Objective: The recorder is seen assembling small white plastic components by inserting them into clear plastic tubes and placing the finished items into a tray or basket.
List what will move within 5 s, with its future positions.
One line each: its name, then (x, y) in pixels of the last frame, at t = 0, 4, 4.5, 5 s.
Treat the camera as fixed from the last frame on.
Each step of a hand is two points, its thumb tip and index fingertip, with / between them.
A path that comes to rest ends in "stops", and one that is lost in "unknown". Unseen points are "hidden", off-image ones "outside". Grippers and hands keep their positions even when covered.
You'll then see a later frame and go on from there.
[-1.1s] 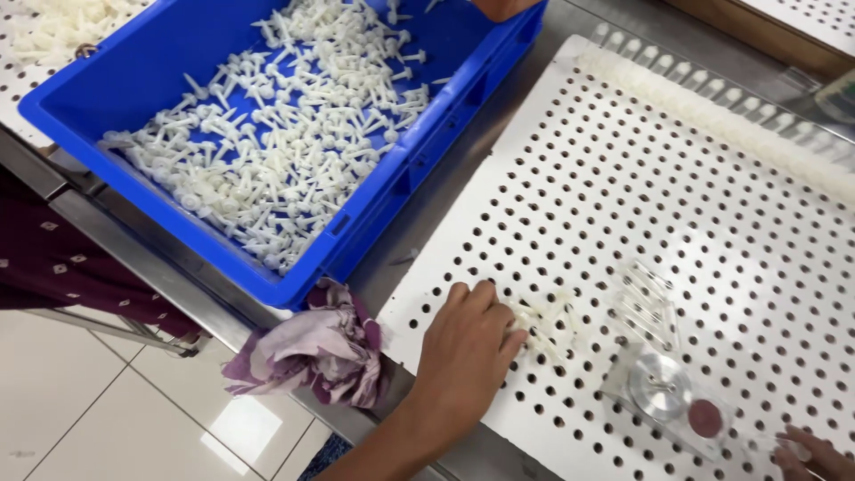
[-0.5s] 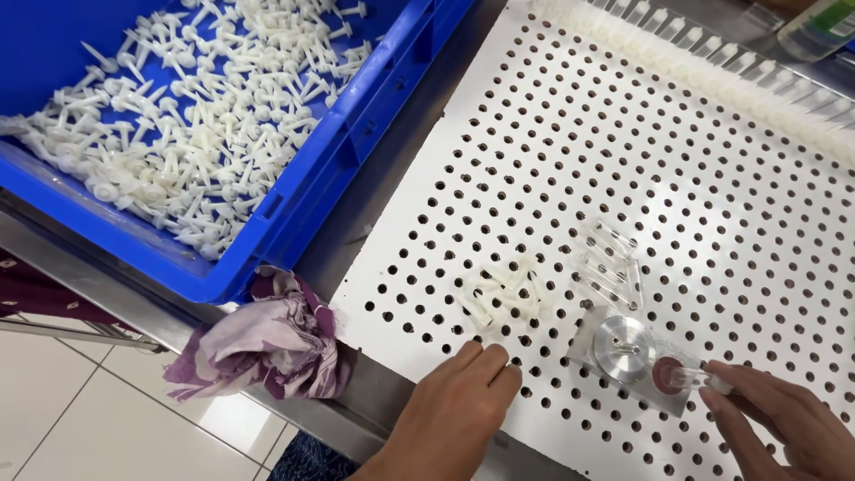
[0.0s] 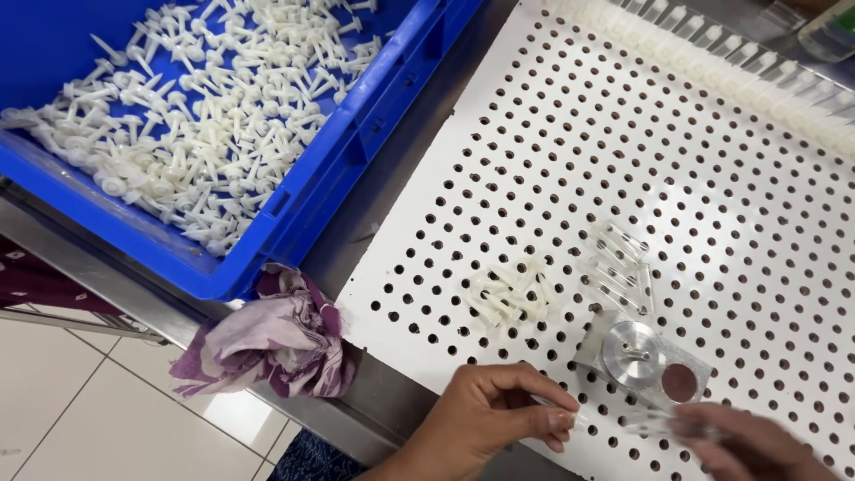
left hand: (557, 414)/(566, 408) (532, 372)/(529, 357) (515, 245)/(500, 234) (501, 280)/(485, 266)
right hand: (697, 439)/(685, 414) (739, 354)/(749, 345) unknown

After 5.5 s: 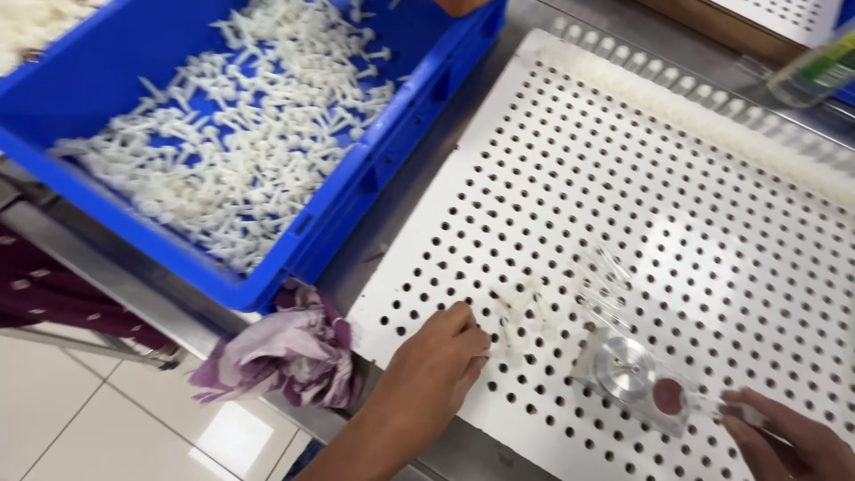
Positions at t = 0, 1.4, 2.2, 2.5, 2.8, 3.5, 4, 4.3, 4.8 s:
clear plastic tube: (715, 408) (628, 444) outside hidden hidden hidden hidden hidden hidden
white plastic nozzle: (489, 353) (603, 435) outside hidden hidden hidden hidden hidden hidden
clear plastic tube: hidden hidden hidden hidden hidden (701, 400) (698, 403) (696, 417) (632, 433)
white plastic nozzle: hidden hidden hidden hidden hidden hidden (512, 367) (563, 403) (606, 428)
left hand: (483, 371)/(478, 357) (585, 445)/(592, 426) (513, 376)/(517, 352) (522, 376)/(520, 358) (515, 375)/(515, 353) (495, 388)/(507, 354) (513, 380)/(514, 360) (549, 402)/(561, 394) (588, 436)/(596, 423)
right hand: (735, 420)/(742, 398) (668, 455)/(665, 450) outside outside (659, 270)/(659, 261) (718, 404)/(731, 378) (706, 403)/(721, 395) (705, 420)/(712, 407) (670, 433)/(666, 434)

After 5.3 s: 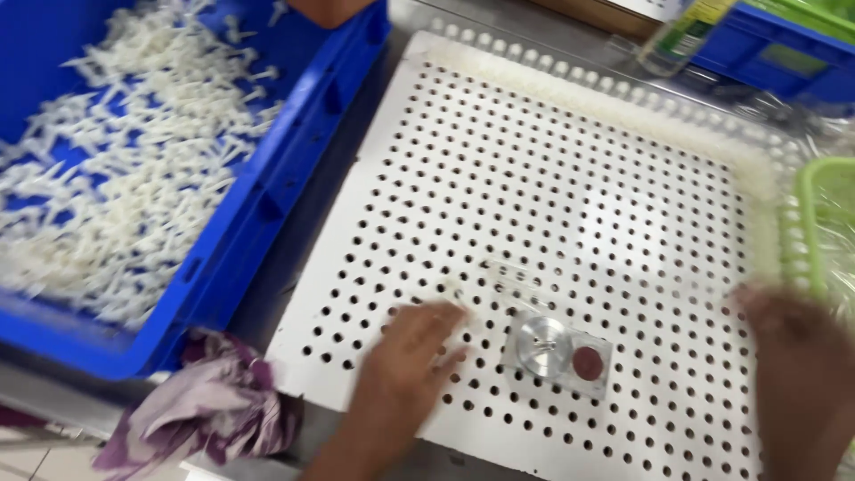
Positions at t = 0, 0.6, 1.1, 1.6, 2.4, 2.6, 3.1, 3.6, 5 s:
clear plastic tube: hidden hidden hidden (619, 367) (572, 408) (568, 410) (850, 239) hidden hidden
white plastic nozzle: hidden hidden hidden hidden (518, 407) (528, 414) (815, 225) hidden hidden
left hand: (472, 364)/(472, 323) (426, 334)/(436, 304) (413, 380)/(430, 360) (410, 403)/(428, 390) (501, 412)/(512, 402) (519, 427)/(523, 415) (447, 358)/(442, 311) (426, 291)/(433, 264) (480, 402)/(489, 395)
right hand: (730, 303)/(728, 307) (716, 199)/(718, 189) (540, 275)/(543, 244) (638, 379)/(639, 355) (605, 417)/(603, 400) (605, 406)/(593, 412) (820, 235)/(829, 227) (644, 220)/(646, 204) (637, 384)/(636, 363)

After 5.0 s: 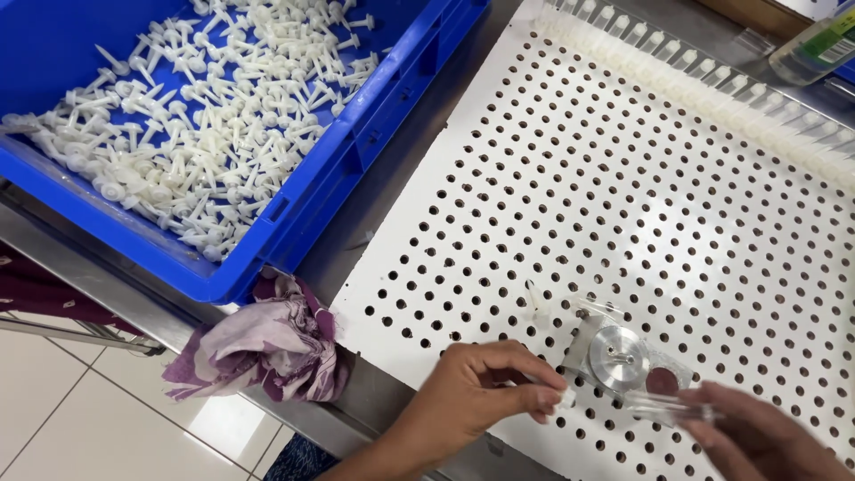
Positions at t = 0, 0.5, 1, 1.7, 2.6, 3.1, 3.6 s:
clear plastic tube: (665, 408) (608, 413) outside hidden hidden hidden hidden
white plastic nozzle: (562, 395) (587, 408) outside hidden hidden hidden hidden
clear plastic tube: (598, 309) (598, 309) (598, 309) (611, 292) (684, 383) (635, 417) (618, 413)
white plastic nozzle: (537, 305) (537, 305) hidden hidden hidden (586, 406) (602, 410)
left hand: (547, 395)/(556, 390) (574, 420)/(583, 408) (503, 328)/(538, 295) (509, 328)/(529, 311) (481, 371)/(498, 360) (563, 398)/(578, 394) (590, 421)/(598, 409)
right hand: (702, 410)/(705, 387) (647, 418)/(637, 413) outside (590, 303)/(584, 282) (704, 391)/(713, 376) (673, 428)/(673, 405) (659, 412)/(641, 422)

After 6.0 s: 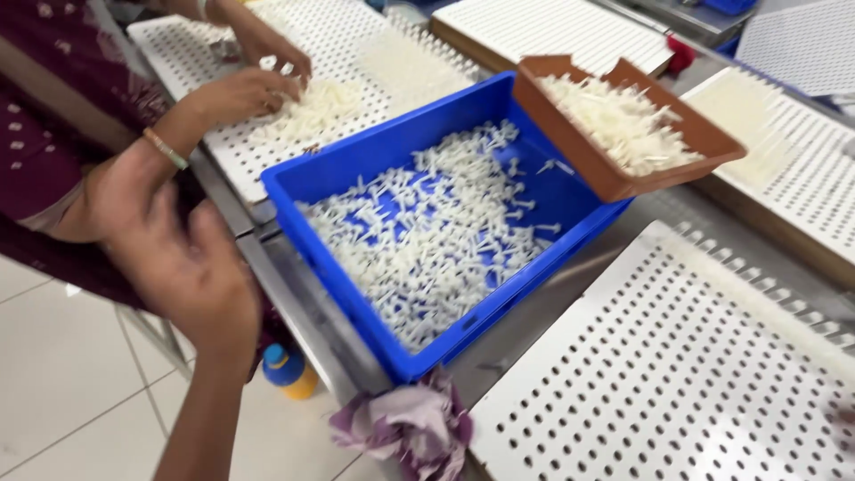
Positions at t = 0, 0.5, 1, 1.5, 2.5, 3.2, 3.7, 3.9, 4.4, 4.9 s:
handful of white plastic nozzles: hidden (432, 261) (419, 269) (408, 240) (625, 382) (645, 429) stops
left hand: (230, 214)/(173, 175) (453, 252)/(445, 217) (362, 283)/(364, 245) (397, 262)/(409, 247) (597, 402)/(608, 356) (673, 415)/(691, 378) outside outside outside outside

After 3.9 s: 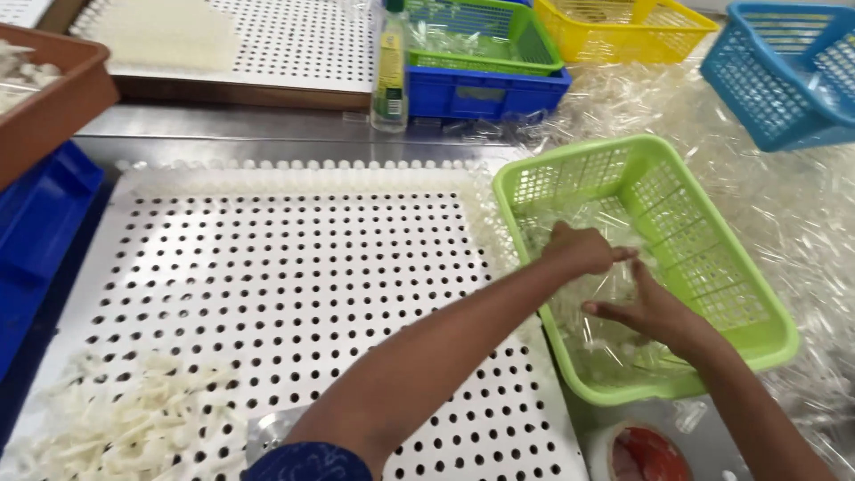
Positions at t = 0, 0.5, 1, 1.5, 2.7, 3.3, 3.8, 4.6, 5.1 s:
handful of clear plastic tubes: (612, 283) (651, 264) (408, 288) (398, 301) stops
light green plastic basket: (641, 267) (641, 267) (641, 267) (586, 275) (552, 269) hidden hidden hidden hidden
clear plastic tube: hidden hidden hidden hidden hidden hidden hidden (448, 383) (414, 393)
left hand: (642, 258)/(600, 258) (678, 229)/(639, 215) (419, 258)/(395, 233) (395, 297)/(370, 260) (291, 475)/(308, 369) outside outside outside outside
right hand: (590, 308)/(630, 254) (615, 279)/(639, 238) (373, 323)/(421, 251) (512, 310)/(531, 262) (444, 413)/(479, 320) (439, 390)/(442, 304) unknown

